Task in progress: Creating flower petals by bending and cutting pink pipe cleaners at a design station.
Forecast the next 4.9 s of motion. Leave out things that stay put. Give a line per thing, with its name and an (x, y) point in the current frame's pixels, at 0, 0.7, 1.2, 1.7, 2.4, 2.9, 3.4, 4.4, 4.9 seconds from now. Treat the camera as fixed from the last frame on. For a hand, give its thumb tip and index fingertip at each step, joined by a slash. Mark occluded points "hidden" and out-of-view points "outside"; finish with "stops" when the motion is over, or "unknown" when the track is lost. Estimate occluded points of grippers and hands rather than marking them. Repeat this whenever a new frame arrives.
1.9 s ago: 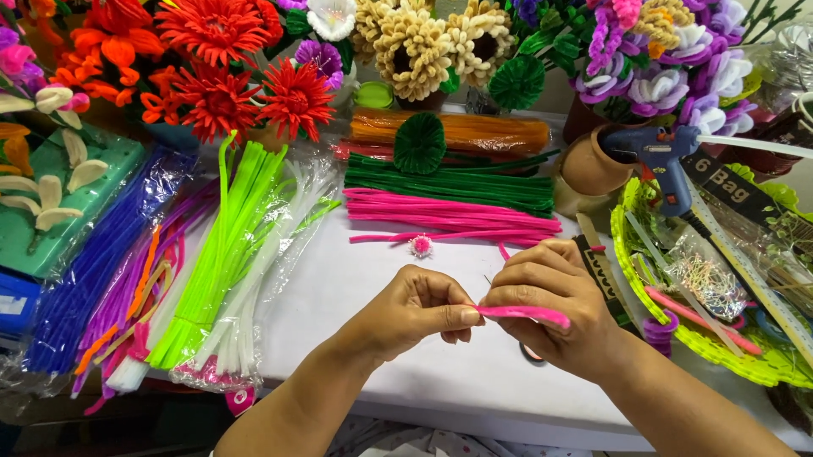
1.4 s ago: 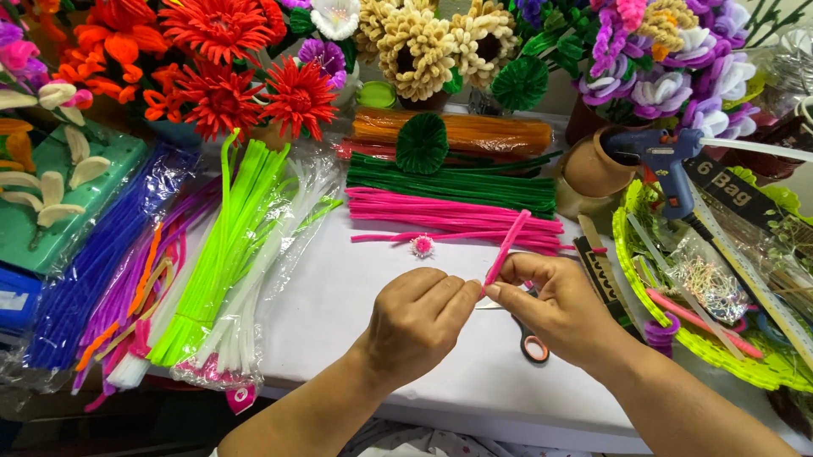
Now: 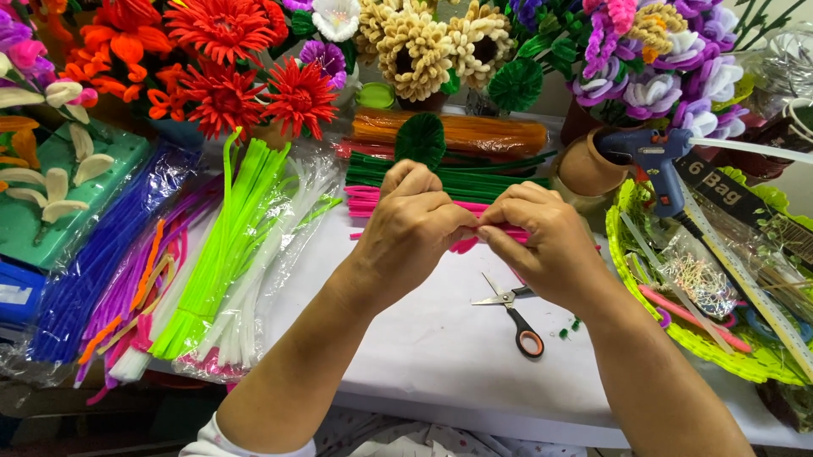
bent pink pipe cleaner petal: (475, 232) (483, 192) (485, 183) (475, 185) (466, 193) (459, 205) (459, 190) (476, 212) (481, 211)
left hand: (481, 229)/(474, 223) (490, 193)/(488, 190) (491, 176)/(490, 177) (478, 182)/(480, 183) (464, 175)/(471, 171) (458, 182)/(456, 197) (475, 191)/(483, 185) (480, 225)/(485, 227) (484, 222)/(491, 228)
right hand: (483, 228)/(482, 230) (505, 176)/(509, 173) (505, 184)/(503, 183) (482, 196)/(484, 190) (468, 205)/(476, 193) (458, 211)/(465, 199) (475, 206)/(479, 197) (485, 204)/(487, 211) (491, 202)/(485, 207)

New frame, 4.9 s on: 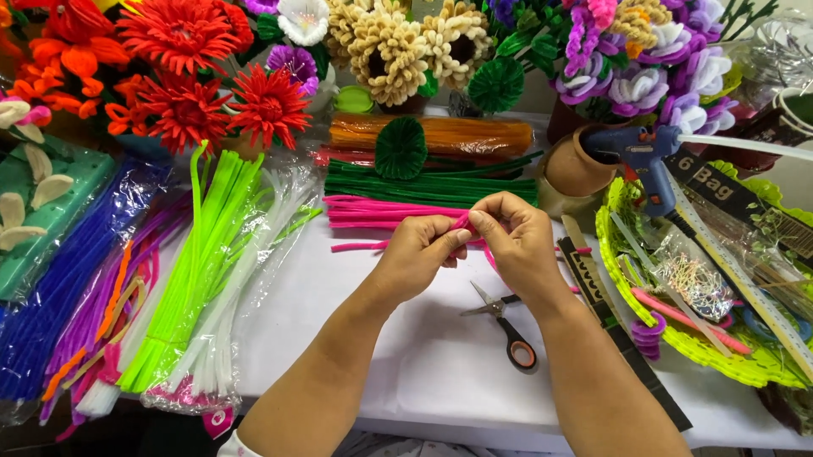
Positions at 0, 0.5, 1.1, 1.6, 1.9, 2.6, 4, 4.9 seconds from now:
bent pink pipe cleaner petal: (464, 221) (466, 215) (464, 215) (469, 216) (448, 200) (453, 205) (448, 220) (447, 203)
left hand: (467, 231)/(475, 238) (471, 225)/(478, 229) (475, 222)/(481, 230) (465, 215)/(481, 236) (440, 199)/(459, 206) (468, 212)/(461, 199) (447, 201)/(443, 192) (460, 214)/(434, 179)
right hand: (473, 212)/(468, 217) (466, 212)/(461, 211) (462, 213)/(459, 212) (466, 210)/(466, 208) (462, 209)/(465, 203) (461, 212)/(465, 201) (451, 217)/(452, 211) (454, 214)/(460, 204)

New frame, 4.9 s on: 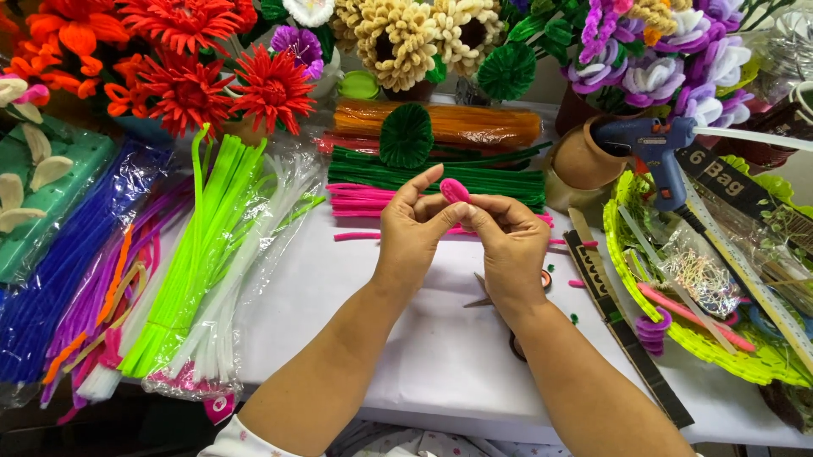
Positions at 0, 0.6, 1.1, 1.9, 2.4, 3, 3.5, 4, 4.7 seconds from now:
left hand: (468, 205)/(442, 168) (463, 196)/(435, 155) (449, 187)/(428, 155) (460, 200)/(438, 167) (456, 196)/(430, 165) (453, 197)/(430, 165) (448, 195)/(423, 167) (458, 198)/(437, 174) (459, 198)/(439, 174)
right hand: (462, 204)/(468, 194) (466, 210)/(472, 198) (463, 214)/(469, 201) (465, 206)/(466, 198) (461, 209)/(464, 195) (459, 212)/(459, 201) (445, 221)/(456, 201) (454, 215)/(462, 206) (451, 213)/(461, 208)

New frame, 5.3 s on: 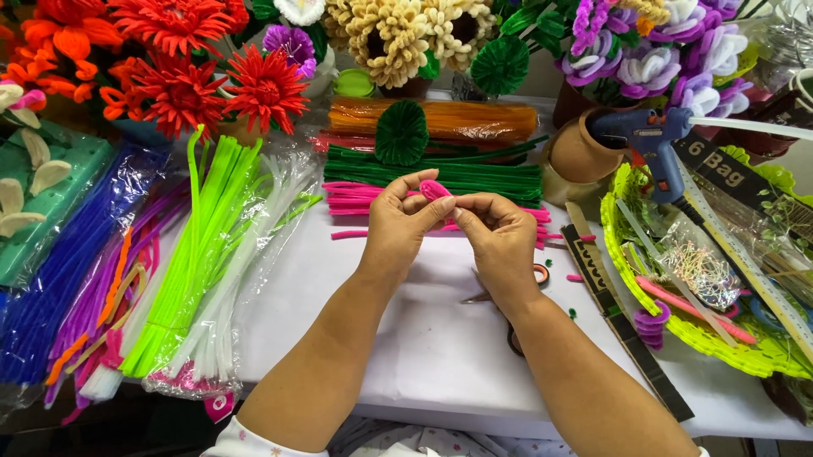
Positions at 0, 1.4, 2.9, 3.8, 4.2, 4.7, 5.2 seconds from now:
bent pink pipe cleaner petal: (436, 193) (438, 207) (435, 217) (442, 200) (452, 188) (463, 199) (470, 210)
left hand: (454, 200)/(436, 172) (444, 199)/(444, 198) (440, 221)/(439, 225) (425, 182)/(431, 196) (469, 194)/(481, 197) (464, 212)/(468, 216) (456, 203)/(464, 207)
right hand: (447, 209)/(450, 201) (451, 214)/(451, 213) (453, 217)/(445, 222) (468, 202)/(467, 208) (469, 206)/(470, 212) (487, 188)/(478, 185) (473, 192)/(469, 197)

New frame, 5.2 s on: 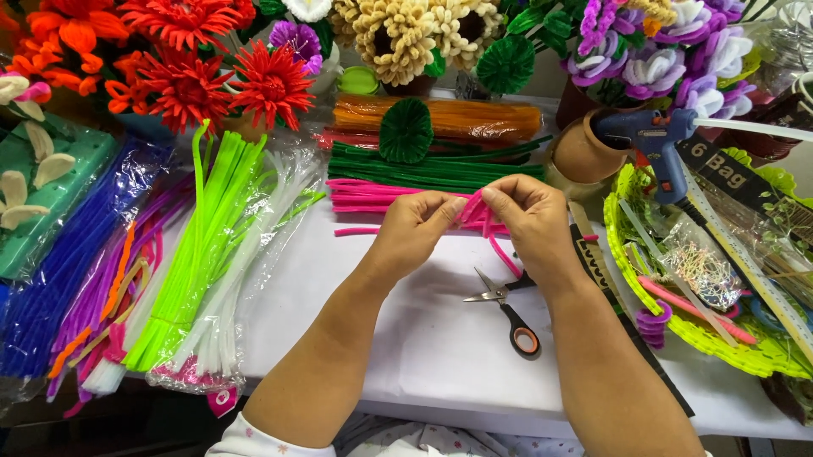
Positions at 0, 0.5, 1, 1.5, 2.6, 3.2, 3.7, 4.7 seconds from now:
bent pink pipe cleaner petal: (474, 207) (460, 200) (459, 202) (455, 203) (442, 193) (449, 196) (440, 190) (446, 225)
left hand: (460, 200)/(468, 204) (465, 199)/(464, 186) (463, 195)/(464, 189) (460, 197)/(455, 188) (448, 186)/(443, 185) (459, 194)/(450, 187) (446, 187)/(439, 184) (443, 226)/(444, 227)
right hand: (477, 189)/(473, 194) (461, 204)/(463, 194) (465, 206)/(460, 199) (465, 200)/(462, 192) (455, 206)/(452, 194) (458, 202)/(459, 191) (450, 207)/(454, 191) (450, 224)/(447, 219)

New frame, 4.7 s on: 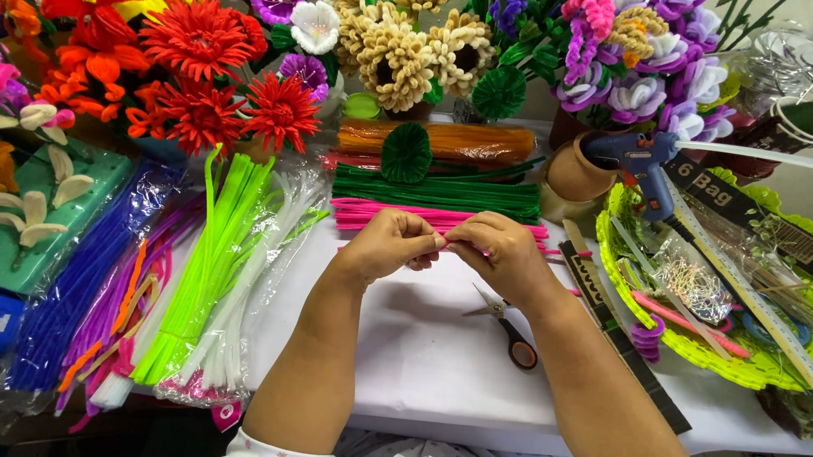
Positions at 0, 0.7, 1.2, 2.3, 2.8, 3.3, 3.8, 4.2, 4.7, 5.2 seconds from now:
bent pink pipe cleaner petal: (445, 242) (448, 238) (452, 236) (478, 238) (478, 244) (456, 214) (476, 246) (470, 219) (474, 218) (483, 242)
left hand: (442, 243)/(443, 245) (442, 241)/(447, 244) (441, 237)/(448, 240) (478, 251)/(484, 252) (479, 258)/(484, 262) (452, 212)/(459, 217) (467, 244)/(471, 251) (464, 223)/(471, 225) (467, 221)/(475, 225) (475, 242)/(481, 253)
right hand: (448, 242)/(445, 237) (451, 235)/(451, 231) (463, 231)/(461, 233) (486, 223)/(477, 204) (472, 238)/(472, 227) (465, 222)/(466, 229) (473, 242)/(473, 244) (472, 220)/(473, 220) (475, 224)/(473, 213) (486, 238)/(481, 239)

